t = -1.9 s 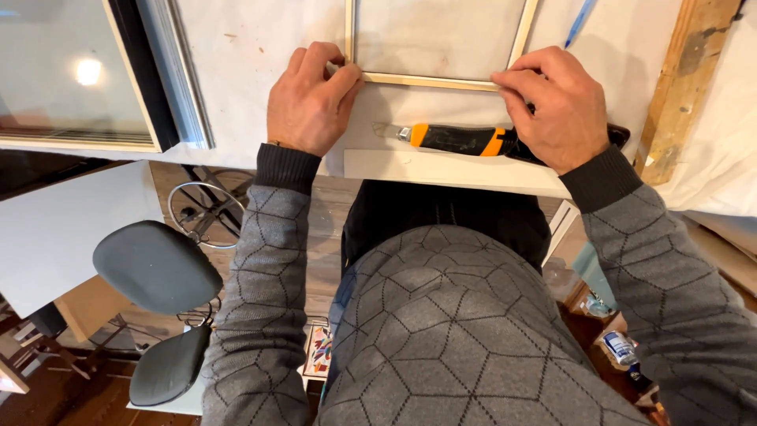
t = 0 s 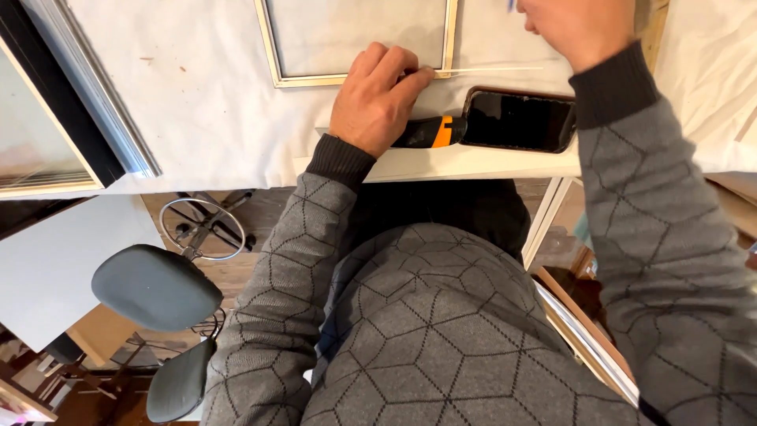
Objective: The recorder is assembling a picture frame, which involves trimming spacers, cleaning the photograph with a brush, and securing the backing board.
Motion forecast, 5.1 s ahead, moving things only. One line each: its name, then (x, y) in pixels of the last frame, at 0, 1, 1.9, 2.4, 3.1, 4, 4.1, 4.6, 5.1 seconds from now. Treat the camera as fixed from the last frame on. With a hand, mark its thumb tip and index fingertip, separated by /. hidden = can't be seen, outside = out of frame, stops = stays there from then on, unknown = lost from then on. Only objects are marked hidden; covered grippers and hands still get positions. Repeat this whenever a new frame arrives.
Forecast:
blue pen with red cap: (512, 5) (511, 107) (510, 104) (534, 96) (511, 8) (508, 11) (509, 11) (507, 12) (493, 1)
right hand: outside/(529, 17) (463, 83)/(478, 78) (461, 79)/(477, 78) (487, 65)/(502, 63) (470, 52)/(466, 46) (464, 51)/(464, 44) (466, 51)/(464, 45) (465, 53)/(465, 46) (475, 27)/(471, 36)

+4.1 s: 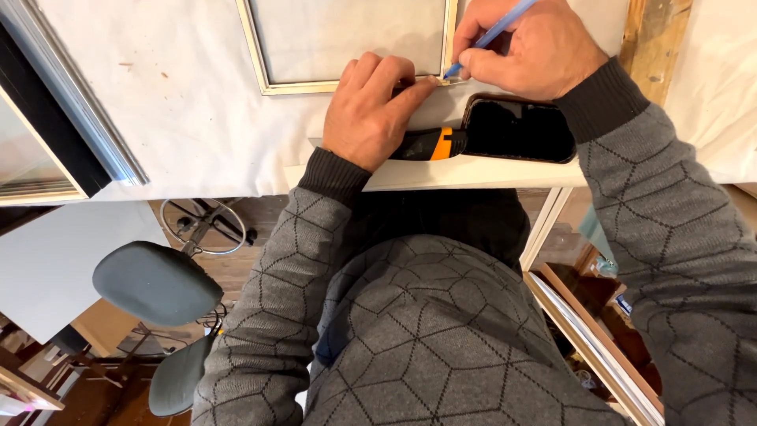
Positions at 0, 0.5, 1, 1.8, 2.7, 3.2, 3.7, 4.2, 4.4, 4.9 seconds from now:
thin white spacer strip: (423, 78) (422, 79) (435, 79) (426, 77) (425, 97) (295, 220) (190, 187) (159, 179) (209, 186) (320, 201)
blue pen with red cap: (511, 19) (510, 20) (494, 8) (433, 46) hidden hidden hidden hidden hidden hidden
orange and black utility knife: (416, 146) (416, 146) (416, 146) (416, 146) (416, 146) (392, 152) (403, 191) (386, 178) (401, 237) (413, 217)
left hand: (412, 99)/(432, 79) (412, 100)/(431, 80) (410, 100)/(431, 81) (409, 96)/(428, 80) (394, 114)/(414, 91) (263, 240)/(272, 225) (169, 246)/(158, 245) (160, 242)/(149, 239) (212, 234)/(210, 226) (297, 213)/(311, 201)
right hand: (465, 60)/(464, 53) (464, 62)/(464, 54) (475, 35)/(472, 44) (488, 65)/(507, 50) (495, 98)/(498, 97) (399, 194)/(397, 158) (368, 227)/(375, 203) (360, 204)/(377, 194) (381, 277)/(377, 252) (392, 247)/(406, 222)

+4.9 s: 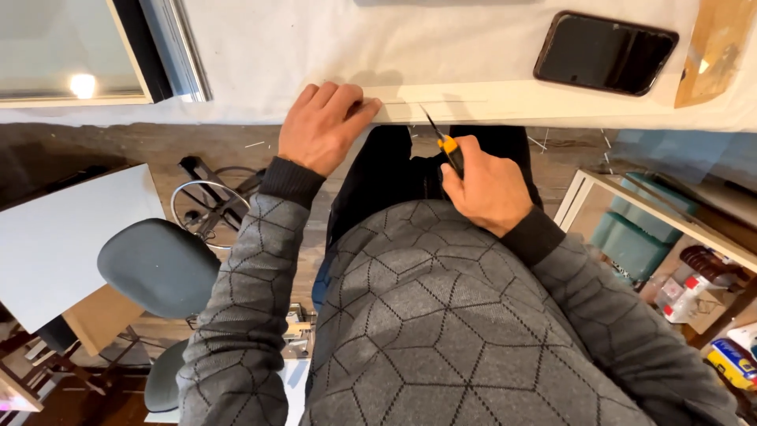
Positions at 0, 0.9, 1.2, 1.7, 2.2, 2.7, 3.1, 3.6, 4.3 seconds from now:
thin white spacer strip: (383, 103) (392, 101) (390, 100) (388, 100) (388, 100) (388, 101) (386, 99) (308, 93) hidden
orange and black utility knife: (455, 157) (446, 141) (440, 146) (438, 146) (436, 146) (438, 146) (436, 144) (457, 151) (475, 82)
left hand: (358, 118)/(375, 102) (378, 125)/(388, 96) (380, 126)/(394, 96) (378, 126)/(392, 98) (379, 126)/(391, 97) (378, 128)/(391, 98) (376, 126)/(389, 97) (373, 120)/(389, 95) (329, 102)/(329, 92)
right hand: (444, 168)/(459, 144) (442, 151)/(453, 124) (435, 162)/(446, 137) (435, 163)/(449, 143) (437, 161)/(451, 144) (435, 162)/(455, 139) (434, 163)/(454, 134) (451, 171)/(471, 153) (470, 104)/(477, 58)

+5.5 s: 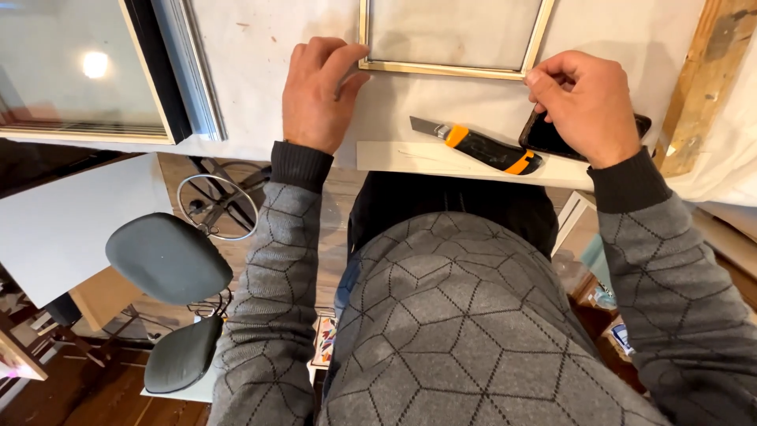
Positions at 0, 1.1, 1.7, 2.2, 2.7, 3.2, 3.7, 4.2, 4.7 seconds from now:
thin white spacer strip: (447, 67) (438, 63) (445, 55) (445, 55) (448, 54) (429, 56) (440, 58) stops
left hand: (362, 79)/(364, 49) (368, 69)/(363, 56) (497, 80)/(507, 63) (480, 95)/(488, 79) (508, 80)/(515, 62) (505, 73)/(507, 63) (506, 78)/(509, 68) (384, 49)/(378, 39) (351, 56)/(347, 27)
right hand: (531, 75)/(532, 81) (541, 72)/(548, 61) unknown

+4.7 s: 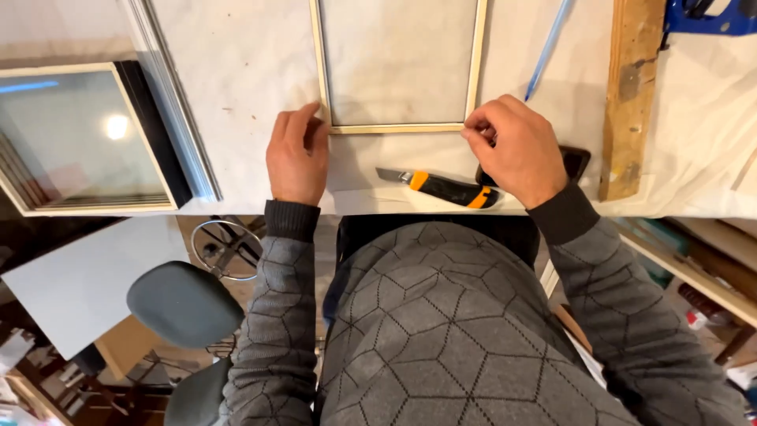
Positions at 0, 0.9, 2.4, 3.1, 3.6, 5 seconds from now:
thin white spacer strip: (397, 124) (386, 130) (386, 130) (384, 129) (372, 128) (431, 134)
orange and black utility knife: (445, 188) (445, 188) (451, 156) (449, 104) (514, 69) (526, 97)
left hand: (323, 127)/(316, 104) (319, 137)/(315, 122) (315, 132)/(311, 123) (378, 138)/(373, 128) (368, 148)/(366, 140) (389, 169)/(390, 171)
right hand: (465, 129)/(473, 124) (456, 105)/(469, 107) (446, 171)/(435, 146) (440, 107)/(440, 96) (499, 89)/(500, 74) (421, 136)/(424, 136)

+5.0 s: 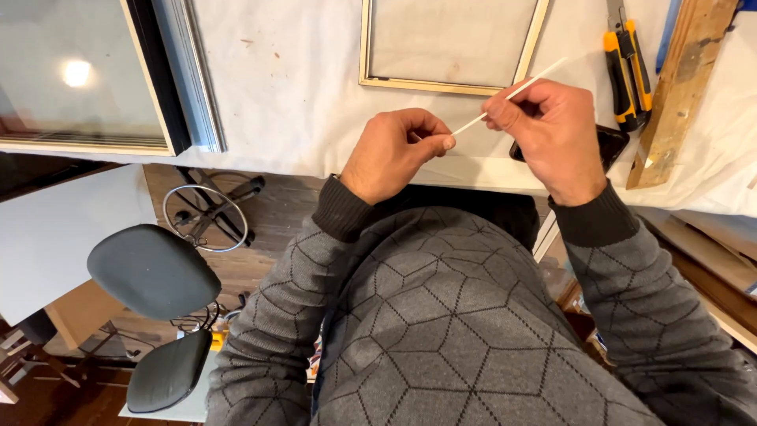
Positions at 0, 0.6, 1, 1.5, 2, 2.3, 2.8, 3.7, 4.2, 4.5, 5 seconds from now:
thin white spacer strip: (499, 103) (482, 119) (503, 90) (460, 126) (432, 98) (438, 95) (439, 95) (454, 94) (443, 86) stops
left hand: (446, 138)/(443, 141) (418, 145)/(414, 147) (429, 130)/(422, 126) (436, 114)/(434, 96) (386, 91)/(397, 86) (389, 86)/(402, 80) (393, 87)/(401, 93) (381, 89)/(383, 94) (351, 74)/(360, 53) (349, 90)/(369, 68) (387, 93)/(379, 87)
right hand: (492, 103)/(491, 105) (512, 92)/(509, 98) (469, 125)/(463, 114) (454, 135)/(443, 155) (505, 122)/(495, 87) (487, 113)/(490, 92) (493, 104)/(488, 94) (538, 99)/(539, 94) (520, 88)/(525, 81) (503, 89)/(506, 83) (497, 89)/(501, 84)

